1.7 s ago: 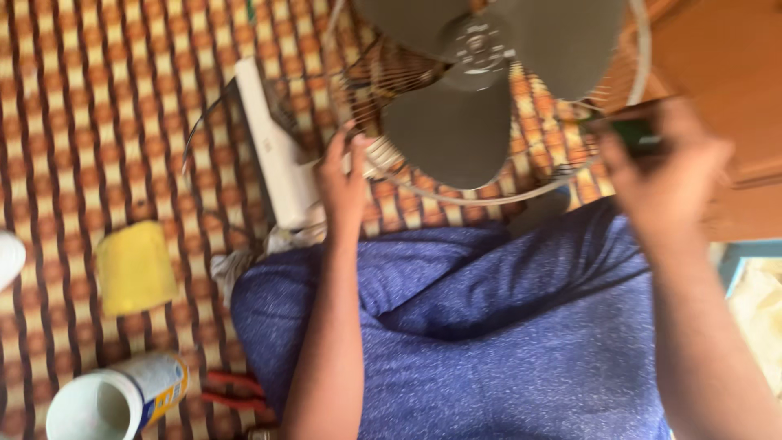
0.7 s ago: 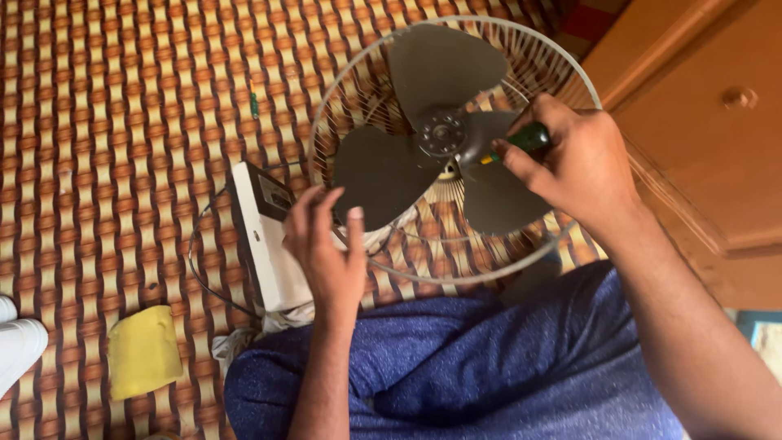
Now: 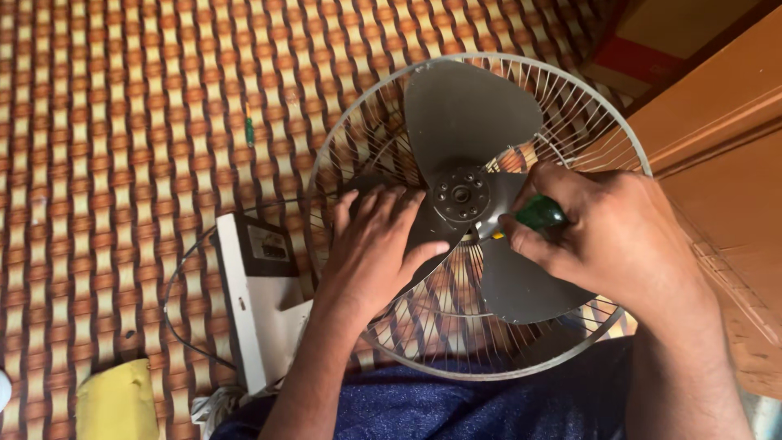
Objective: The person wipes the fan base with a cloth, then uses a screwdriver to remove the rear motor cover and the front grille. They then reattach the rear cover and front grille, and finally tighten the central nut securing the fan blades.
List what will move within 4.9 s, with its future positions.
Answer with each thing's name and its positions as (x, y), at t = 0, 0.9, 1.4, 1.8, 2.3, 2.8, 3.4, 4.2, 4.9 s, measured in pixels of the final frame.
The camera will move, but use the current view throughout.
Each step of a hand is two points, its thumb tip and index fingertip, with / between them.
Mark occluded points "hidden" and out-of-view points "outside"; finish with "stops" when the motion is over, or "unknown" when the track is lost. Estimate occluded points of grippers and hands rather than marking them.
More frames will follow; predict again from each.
large green-handled screwdriver: (528, 219) (524, 206) (505, 220) (515, 209) (537, 208) (532, 207) (511, 198) (499, 198) (498, 200)
left hand: (447, 250)/(415, 194) (456, 301)/(429, 206) (451, 297)/(428, 203) (449, 297)/(427, 204) (461, 304)/(437, 206) (469, 311)/(441, 209) (469, 312)/(439, 209) (477, 248)/(470, 178) (503, 204)/(505, 183)
right hand: (513, 239)/(536, 201) (504, 217)/(526, 198) (498, 240)/(503, 207) (499, 227)/(507, 204) (522, 227)/(531, 205) (516, 226)/(531, 202) (483, 211)/(524, 190) (478, 216)/(496, 187) (481, 218)/(490, 188)

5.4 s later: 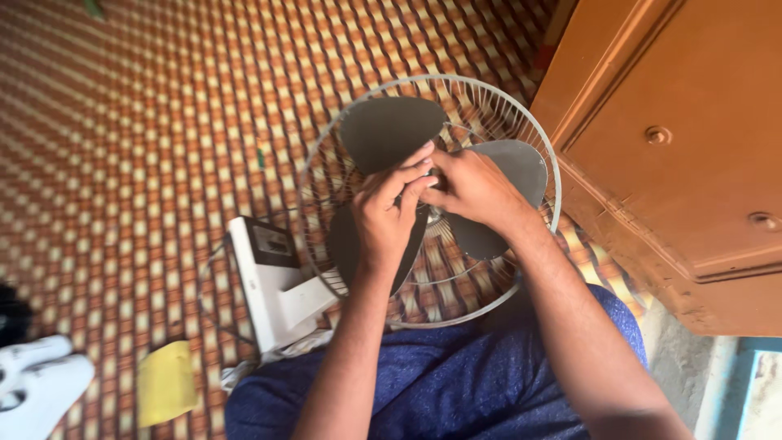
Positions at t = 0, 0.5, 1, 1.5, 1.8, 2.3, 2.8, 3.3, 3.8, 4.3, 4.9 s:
large green-handled screwdriver: (435, 181) (421, 208) (412, 204) (423, 201) (436, 190) (434, 182) (435, 182) (443, 180) (444, 182) (432, 179) (432, 182)
left hand: (427, 175)/(424, 164) (412, 192)/(414, 179) (405, 188)/(406, 176) (420, 188)/(420, 174) (436, 187)/(436, 171) (433, 178)/(431, 161) (437, 176)/(433, 165) (440, 176)/(438, 167) (436, 184)/(441, 177) (426, 178)/(433, 172) (426, 178)/(431, 171)
right hand: (419, 192)/(426, 168) (454, 199)/(453, 191) (452, 189)/(449, 180) (438, 201)/(434, 184) (432, 206)/(443, 195) (430, 195)/(451, 185) (431, 194)/(450, 182) (432, 190)/(455, 182) (430, 194)/(453, 185) (423, 197)/(442, 186) (423, 194)/(439, 180)

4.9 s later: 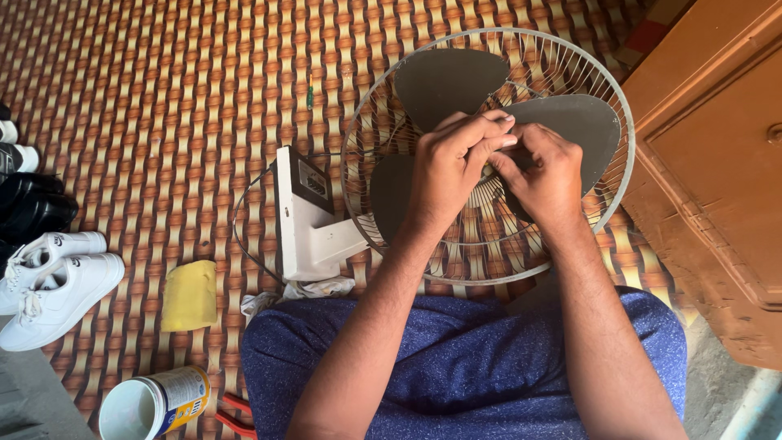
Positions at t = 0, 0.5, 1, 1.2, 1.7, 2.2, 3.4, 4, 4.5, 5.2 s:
left hand: (501, 133)/(508, 126) (503, 137)/(504, 132) (497, 140)/(499, 133) (499, 140)/(503, 125) (496, 144)/(502, 121) (497, 151)/(504, 126) (495, 151)/(502, 126) (508, 150)/(499, 127) (514, 150)/(501, 127) (500, 158)/(495, 127)
right hand: (489, 154)/(510, 140) (488, 155)/(511, 141) (482, 155)/(513, 148) (485, 154)/(515, 148) (487, 163)/(509, 147) (492, 165)/(513, 150) (495, 164)/(519, 154) (499, 165)/(508, 149) (492, 153)/(510, 130) (487, 156)/(509, 148)

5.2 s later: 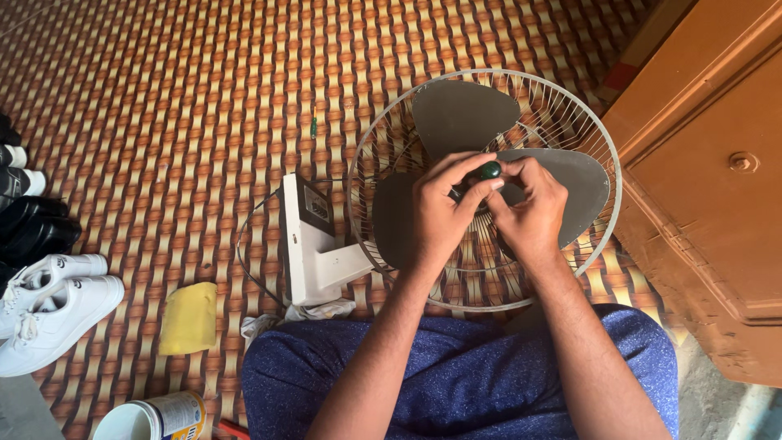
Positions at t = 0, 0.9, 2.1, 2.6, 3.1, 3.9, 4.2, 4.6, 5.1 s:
large green-handled screwdriver: (487, 172) (498, 167) (503, 170) (505, 151) (503, 162) (494, 166) (496, 167) (488, 159) (488, 161)
left hand: (495, 182)/(491, 153) (489, 178)/(506, 164) (496, 171)/(507, 156) (490, 165)/(495, 158) (491, 178)/(493, 157) (483, 176)/(494, 155) stops
right hand: (483, 179)/(504, 172) (491, 186)/(493, 161) (495, 187)/(500, 152) (493, 169)/(502, 162) (486, 170)/(507, 162) (494, 178)/(498, 146) (485, 178)/(505, 138) (496, 179)/(504, 148) (489, 175)/(506, 151)

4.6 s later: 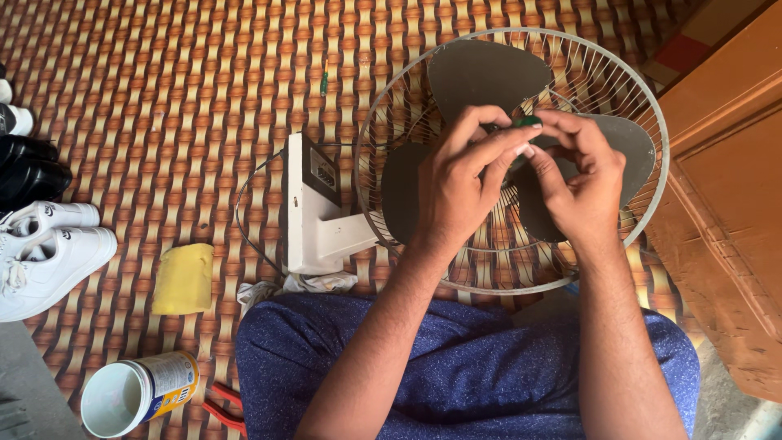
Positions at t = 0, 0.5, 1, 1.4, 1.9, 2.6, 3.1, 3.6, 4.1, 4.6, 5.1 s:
large green-handled screwdriver: (524, 130) (524, 132) (517, 152) (523, 150) (515, 150) (525, 153) (534, 154) (541, 156) (530, 148) (518, 150) (528, 149)
left hand: (518, 149)/(534, 128) (521, 145)/(534, 133) (545, 156)/(530, 134) (522, 150)/(539, 124) (536, 153)/(525, 133) (542, 159)/(525, 143) (519, 148)/(538, 133) (519, 157)/(554, 136) (523, 150)/(543, 128) (549, 153)/(514, 138) (515, 148)/(548, 124)
right hand: (530, 154)/(544, 119) (521, 149)/(544, 123) (505, 155)/(530, 135) (502, 167)/(510, 142) (517, 163)/(530, 143) (524, 165)/(535, 146) (511, 170)/(530, 137) (523, 166)/(537, 138) (518, 163)/(533, 136) (518, 162)/(539, 145) (521, 163)/(531, 132)

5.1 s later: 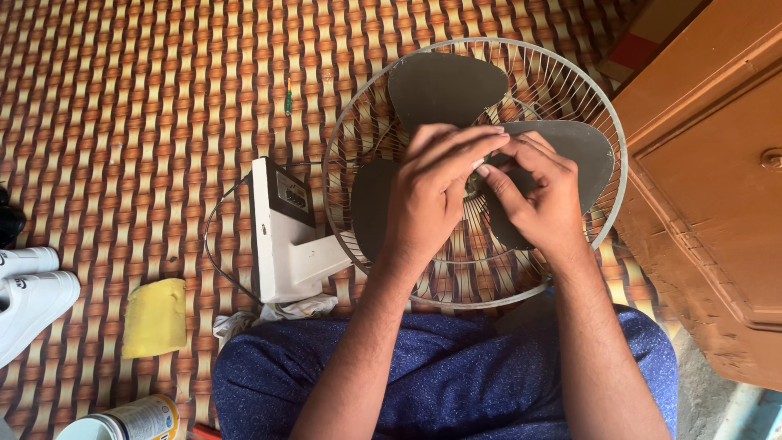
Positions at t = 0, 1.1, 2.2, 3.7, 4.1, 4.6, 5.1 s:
left hand: (474, 158)/(503, 133) (481, 166)/(495, 136) (482, 161)/(489, 134) (499, 161)/(487, 123) (481, 152)/(490, 120) (484, 154)/(503, 119) (500, 161)/(491, 132)

